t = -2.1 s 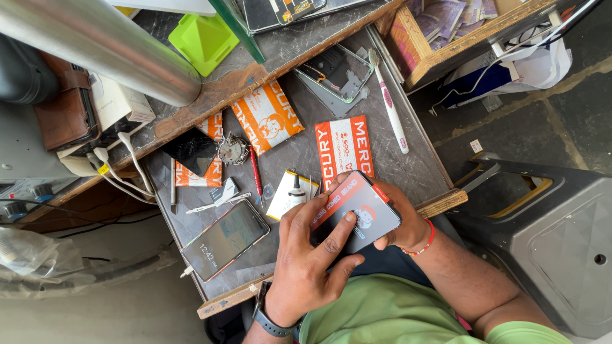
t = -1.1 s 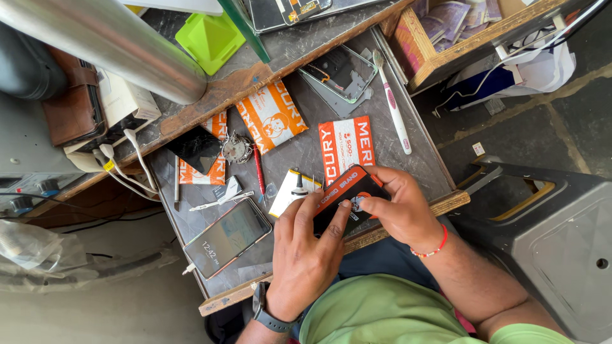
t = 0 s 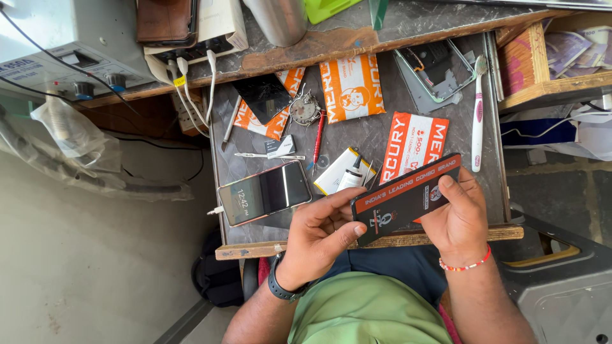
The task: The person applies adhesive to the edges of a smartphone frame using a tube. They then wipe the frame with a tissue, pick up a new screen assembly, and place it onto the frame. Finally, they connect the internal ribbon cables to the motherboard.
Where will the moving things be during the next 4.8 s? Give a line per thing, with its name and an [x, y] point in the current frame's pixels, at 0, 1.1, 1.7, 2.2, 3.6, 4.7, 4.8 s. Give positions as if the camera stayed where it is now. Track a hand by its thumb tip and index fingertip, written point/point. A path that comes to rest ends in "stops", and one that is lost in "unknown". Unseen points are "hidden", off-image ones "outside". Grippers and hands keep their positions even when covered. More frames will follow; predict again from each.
opened smartphone with new screen assembly: [406, 199] [403, 202] [398, 207] [396, 208] [409, 203] [426, 205] [445, 195]
left hand: [361, 228]/[362, 191] [346, 212]/[345, 202] [350, 215]/[348, 203] [357, 210]/[349, 200] [350, 202]/[340, 166] [397, 232]/[380, 183] [396, 243]/[379, 192]
right hand: [445, 179]/[436, 157] [447, 204]/[448, 190] [438, 209]/[442, 196] [431, 213]/[434, 202] [455, 201]/[454, 175] [444, 184]/[436, 174] [470, 176]/[458, 160]

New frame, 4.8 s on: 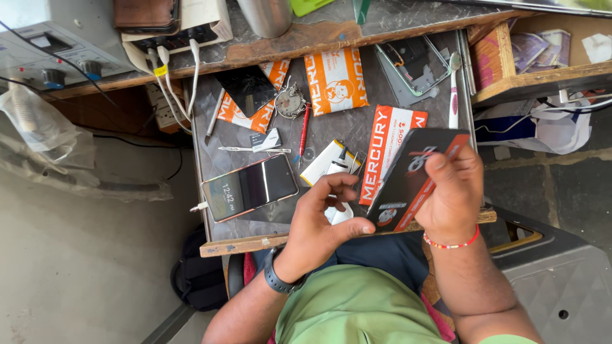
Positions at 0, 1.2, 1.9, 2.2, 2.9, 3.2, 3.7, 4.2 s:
opened smartphone with new screen assembly: [417, 181] [417, 184] [423, 215] [394, 212] [393, 172] [401, 170] [411, 164] [406, 166]
red-orange and white Mercury packet: [391, 154] [391, 154] [391, 154] [391, 154] [391, 154] [391, 154] [406, 165] [398, 167]
left hand: [373, 229]/[356, 181] [352, 205]/[342, 177] [347, 191]/[336, 158] [365, 206]/[357, 160] [379, 177]/[364, 129] [391, 178]/[374, 127] [380, 191]/[387, 137] [346, 192]/[342, 165]
right hand: [439, 160]/[428, 147] [452, 183]/[451, 170] [429, 249]/[440, 229] [392, 241]/[397, 249] [429, 176]/[427, 157] [404, 196]/[426, 155] [390, 198]/[434, 138] [420, 199]/[403, 138]

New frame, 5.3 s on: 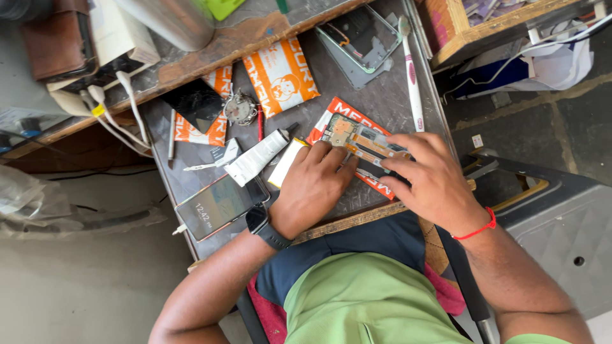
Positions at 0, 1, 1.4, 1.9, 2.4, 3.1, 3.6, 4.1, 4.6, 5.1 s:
opened smartphone with new screen assembly: [368, 148] [361, 153] [363, 161] [356, 162] [329, 167] stops
white phone battery with green pull tab: [289, 164] [289, 164] [299, 175] [282, 173] [345, 174] [324, 179] stops
red-orange and white Mercury packet: [357, 150] [354, 151] [353, 158] [350, 158] [333, 159] [327, 158] stops
left hand: [340, 179]/[353, 159] [339, 186]/[346, 171] [299, 191]/[280, 175] [288, 180]/[279, 168] [351, 190]/[336, 156] [354, 188]/[341, 148] [358, 190]/[349, 157] [348, 213]/[348, 177] [327, 201]/[336, 177] [321, 184]/[314, 154]
right hand: [385, 181]/[387, 163] [387, 148]/[390, 142] [393, 145]/[383, 131] [391, 161]/[383, 153] [361, 191]/[357, 170] [365, 193]/[361, 180] [361, 194]/[360, 178] [360, 191]/[356, 176] [355, 187]/[355, 178] [346, 191]/[343, 156]

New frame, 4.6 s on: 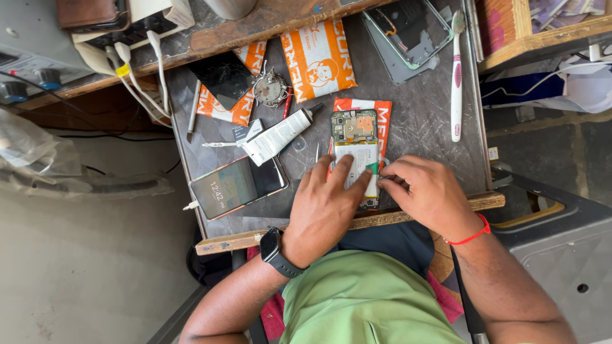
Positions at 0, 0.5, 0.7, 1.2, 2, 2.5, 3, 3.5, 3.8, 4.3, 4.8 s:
white phone battery with green pull tab: [357, 170] [360, 171] [360, 170] [361, 171] [373, 190] [372, 193] [371, 193] [305, 171] [268, 178] stops
left hand: [354, 193]/[368, 170] [351, 175]/[350, 142] [348, 162]/[351, 134] [353, 168]/[358, 144] [366, 172]/[368, 161] [367, 170]/[368, 161] [368, 171]/[366, 164] [292, 185]/[283, 185] [276, 186]/[265, 186] [336, 157]/[350, 131] [332, 157]/[350, 133]
right hand: [383, 183]/[386, 174] [375, 186]/[379, 149] [367, 190]/[372, 151] [374, 177]/[385, 159] [388, 171]/[387, 163] [387, 172]/[389, 165] [387, 174]/[389, 169] [379, 175]/[386, 167] [366, 178]/[364, 145] [369, 177]/[370, 142] [368, 177]/[370, 142]

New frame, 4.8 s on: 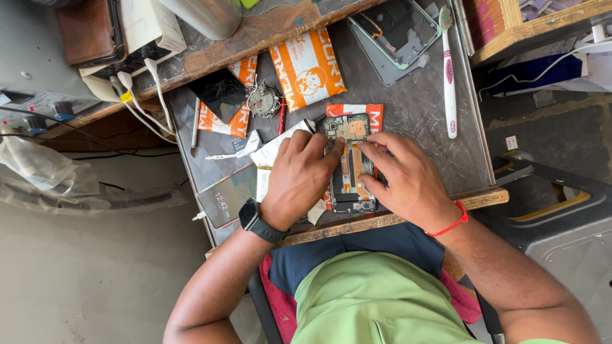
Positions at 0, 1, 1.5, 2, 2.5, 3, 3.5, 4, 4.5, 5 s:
left hand: [327, 162]/[342, 137] [329, 169]/[342, 138] [326, 169]/[342, 142] [331, 163]/[341, 139] [329, 161]/[342, 137] [329, 163]/[343, 139] [329, 165]/[342, 142] [328, 167]/[343, 141] [333, 164]/[345, 140] [341, 168]/[339, 164]
right hand: [364, 178]/[362, 145] [364, 178]/[351, 149] [364, 179]/[352, 152] stops

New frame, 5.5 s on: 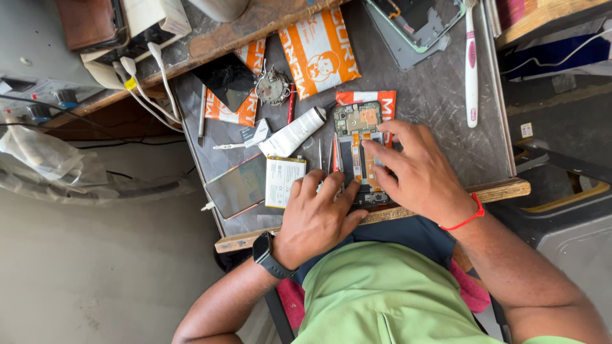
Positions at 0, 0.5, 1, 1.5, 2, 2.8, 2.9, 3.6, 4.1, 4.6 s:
white phone battery with green pull tab: [284, 183] [284, 183] [284, 183] [284, 183] [284, 183] [270, 187] [290, 192] [365, 165] [359, 161] [358, 163]
left hand: [361, 216]/[357, 183] [362, 204]/[352, 165] [365, 195]/[356, 147] [369, 189]/[357, 142] [348, 187]/[337, 154] [267, 207]/[261, 196] [290, 213]/[283, 207] [396, 188]/[388, 161] [393, 185]/[384, 157] [388, 190]/[378, 149]
right hand: [377, 170]/[368, 143] [377, 172]/[366, 146] [377, 173]/[367, 148] [378, 172]/[368, 148] [379, 175]/[368, 150] [380, 171]/[380, 154] [381, 172]/[380, 153] [394, 174]/[386, 151] [390, 171]/[384, 148] [387, 169]/[385, 150]

